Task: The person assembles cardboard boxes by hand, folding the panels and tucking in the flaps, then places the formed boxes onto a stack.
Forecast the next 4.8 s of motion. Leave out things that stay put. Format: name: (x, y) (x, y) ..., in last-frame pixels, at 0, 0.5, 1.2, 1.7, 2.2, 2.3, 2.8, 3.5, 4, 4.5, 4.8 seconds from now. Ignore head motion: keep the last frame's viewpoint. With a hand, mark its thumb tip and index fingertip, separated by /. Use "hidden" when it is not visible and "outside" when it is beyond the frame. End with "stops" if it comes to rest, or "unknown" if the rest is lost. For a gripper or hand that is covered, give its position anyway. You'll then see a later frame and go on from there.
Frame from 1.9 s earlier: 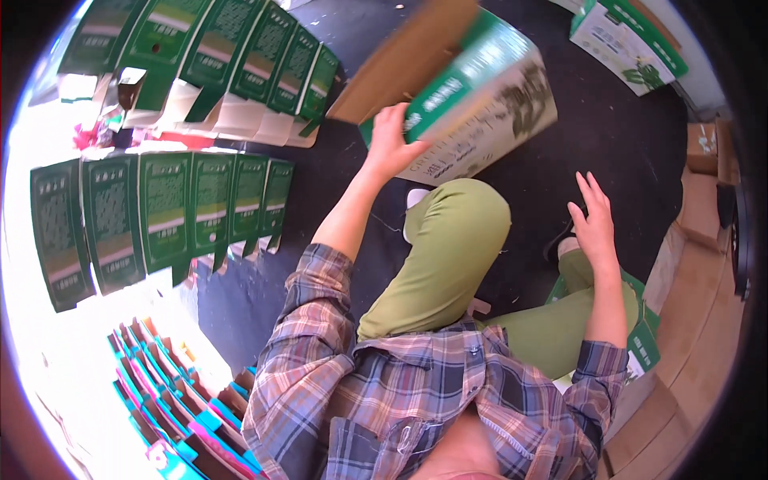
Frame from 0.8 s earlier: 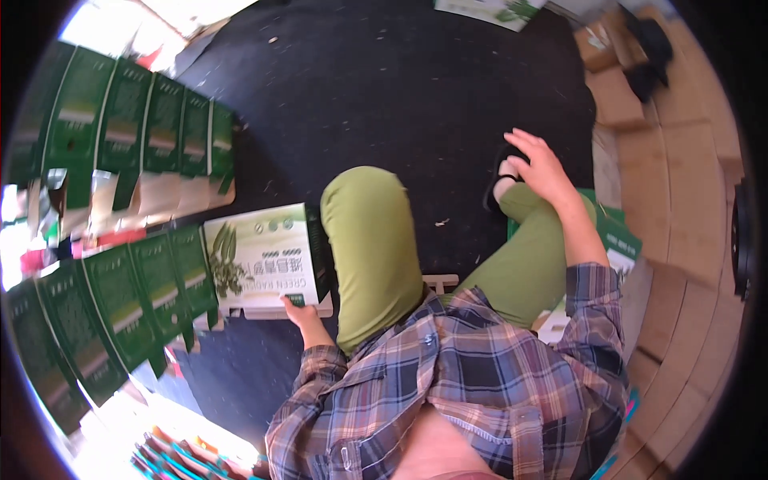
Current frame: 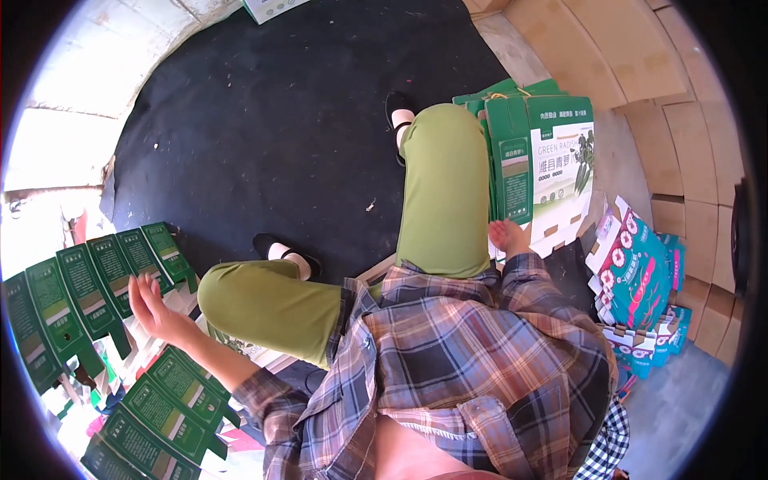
green and white radish gift box: (546, 174) (537, 171) (580, 148) (548, 14) (279, 111) (246, 140) (254, 145) (249, 125) (268, 143) (274, 155) (277, 153)
left hand: (147, 284)/(140, 274) (257, 196)/(258, 178) (263, 191)/(261, 171) (240, 181)/(235, 162) (129, 216)/(136, 208) (127, 224)/(135, 208) (160, 205)/(161, 204) (171, 201)/(170, 194) (212, 217)/(209, 215) (213, 214)/(207, 215) (216, 202)/(205, 197)
right hand: (506, 215)/(497, 219) (502, 213)/(491, 210) (588, 190)/(581, 182) (584, 92)/(585, 86) (394, 64)/(388, 58) (376, 65)/(369, 56) (349, 47)/(412, 8) (364, 44)/(353, 9) (360, 63)/(344, 37) (369, 61)/(355, 35) (371, 60)/(356, 35)

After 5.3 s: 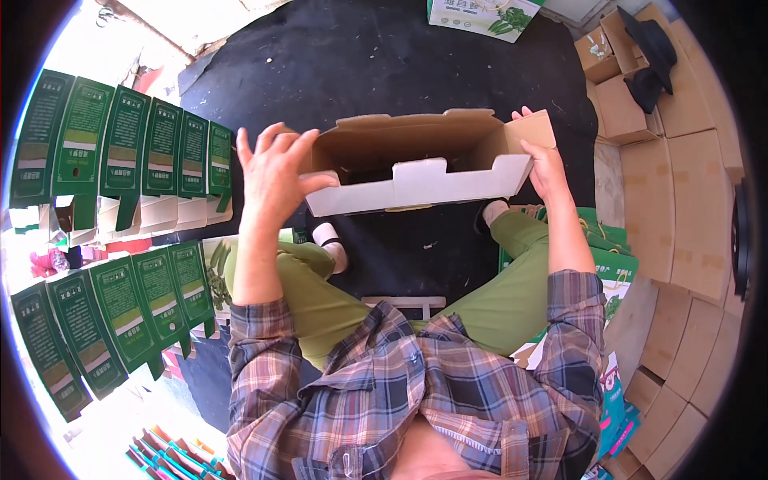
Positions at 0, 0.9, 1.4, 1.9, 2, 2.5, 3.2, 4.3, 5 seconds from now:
green and white radish gift box: (418, 164) (417, 156) (412, 158) (413, 169) (411, 171) (413, 176) (413, 218) (410, 170) (406, 168)
left hand: (331, 179)/(313, 134) (332, 160)/(346, 124) (351, 182)/(369, 152) (331, 166)/(332, 158) (320, 156)/(314, 143) (361, 174)/(338, 139) (326, 173)/(333, 186) (323, 168)/(327, 175) (324, 168)/(316, 130)
right hand: (523, 140)/(524, 110) (489, 160)/(483, 133) (493, 158)/(485, 120) (498, 158)/(492, 127) (499, 156)/(491, 132) (472, 167)/(487, 128) (499, 164)/(486, 183) (494, 175)/(488, 169) (485, 149)/(490, 133)

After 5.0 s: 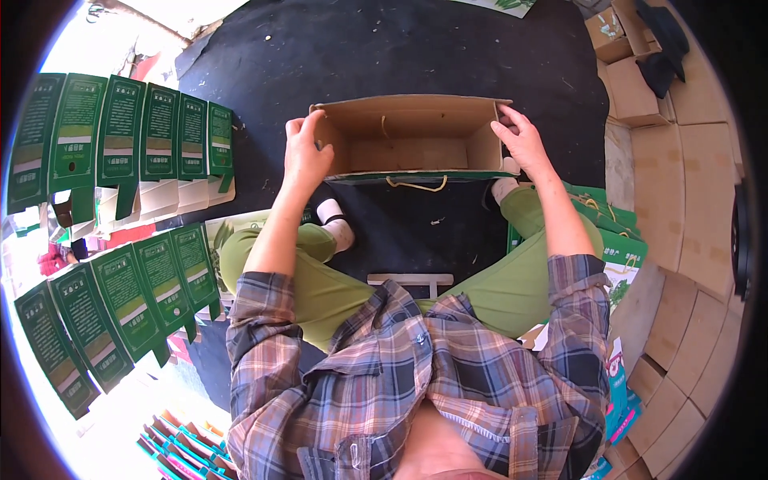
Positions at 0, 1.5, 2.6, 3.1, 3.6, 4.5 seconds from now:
green and white radish gift box: (410, 142) (412, 146) (415, 144) (419, 138) (330, 73) (269, 130)
left hand: (326, 143)/(316, 104) (356, 159)/(354, 134) (359, 177)/(364, 135) (393, 174)/(395, 135) (315, 94)/(295, 92) (272, 155)/(282, 150)
right hand: (493, 122)/(498, 106) (481, 178)/(478, 139) (485, 177)/(472, 137) (484, 178)/(476, 131) (529, 147)/(526, 114) (504, 164)/(493, 136)

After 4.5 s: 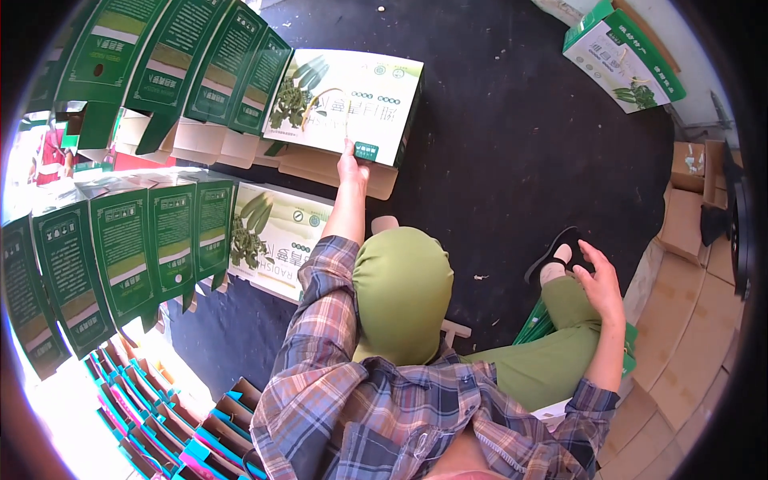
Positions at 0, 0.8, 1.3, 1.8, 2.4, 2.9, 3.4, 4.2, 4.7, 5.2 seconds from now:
green and white radish gift box: (346, 108) (341, 107) (352, 113) (538, 255) stops
green and white radish gift box: (554, 412) (554, 412) (554, 412) (554, 412) (598, 403) (663, 414) (684, 290) (576, 226) (579, 216) (563, 217)
left hand: (340, 138)/(351, 136) (324, 138)/(334, 138) (315, 153)/(309, 152) (454, 161)/(467, 124) (476, 243)/(493, 217) (485, 229)/(501, 200) (412, 60)/(397, 42) (444, 115)/(446, 109) (475, 149)/(482, 124) (467, 157)/(441, 123)
right hand: (578, 269)/(580, 238) (576, 272)/(579, 241) (631, 270)/(638, 253) (526, 361)/(519, 358) (528, 379)/(528, 374) (618, 404)/(619, 401) (640, 294)/(636, 291) (636, 226)/(663, 243) (634, 233)/(645, 208) (635, 228)/(640, 206)

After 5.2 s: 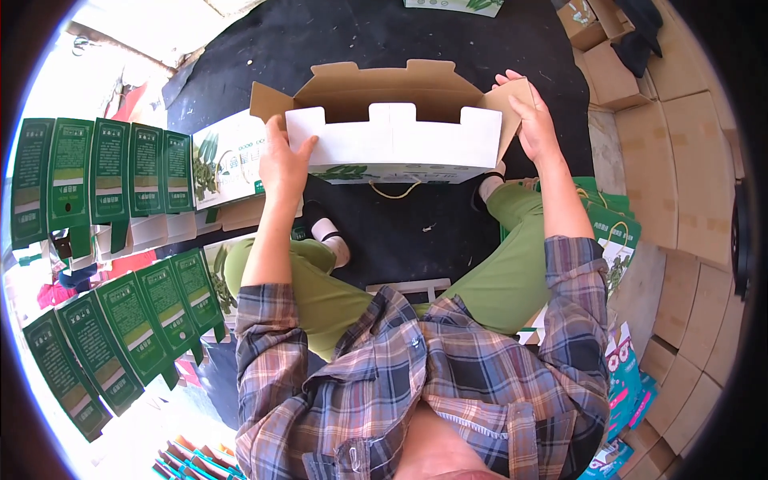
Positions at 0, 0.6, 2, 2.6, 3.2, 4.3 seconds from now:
green and white radish gift box: (394, 126) (396, 133) (394, 158) (399, 163) (401, 195) (404, 155)
left hand: (312, 136)/(284, 126) (319, 154)/(337, 129) (338, 157)/(316, 121) (350, 156)/(331, 128) (322, 169)/(316, 168) (322, 162)/(317, 154)
right hand: (512, 94)/(507, 72) (465, 122)/(456, 87) (453, 154)/(453, 116) (451, 154)/(457, 120) (484, 147)/(476, 164) (488, 154)/(481, 147)

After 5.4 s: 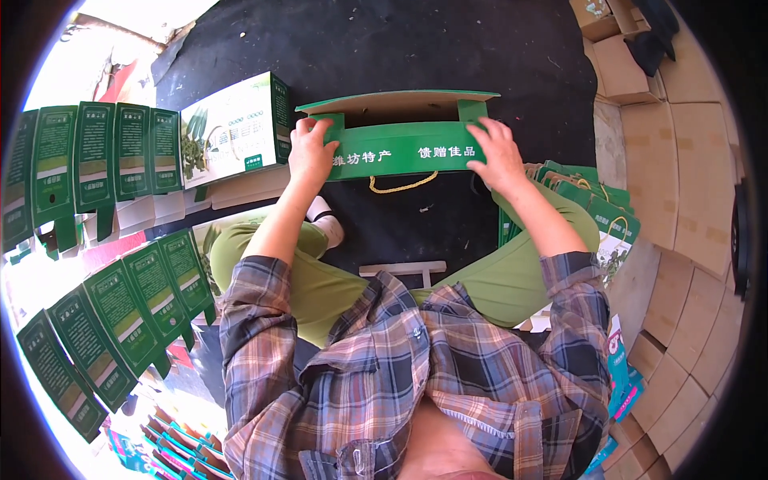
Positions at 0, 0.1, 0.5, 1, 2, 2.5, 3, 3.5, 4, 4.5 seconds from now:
green and white radish gift box: (402, 134) (401, 135) (401, 134) (399, 135) (305, 50) (182, 244) (222, 284) (228, 278) (264, 292) (264, 292)
left hand: (333, 145)/(331, 124) (336, 148)/(339, 128) (354, 177)/(353, 133) (359, 178)/(357, 129) (300, 96)/(245, 75) (227, 255)/(224, 243) (246, 302)/(252, 290) (243, 305)/(251, 297) (207, 270)/(190, 263) (376, 143)/(384, 127)
right hand: (473, 162)/(474, 124) (470, 172)/(466, 128) (469, 170)/(462, 129) (470, 171)/(457, 129) (523, 135)/(520, 113) (507, 132)/(502, 110) (502, 134)/(496, 113) (496, 134)/(490, 112) (551, 121)/(549, 103) (535, 245)/(531, 243)

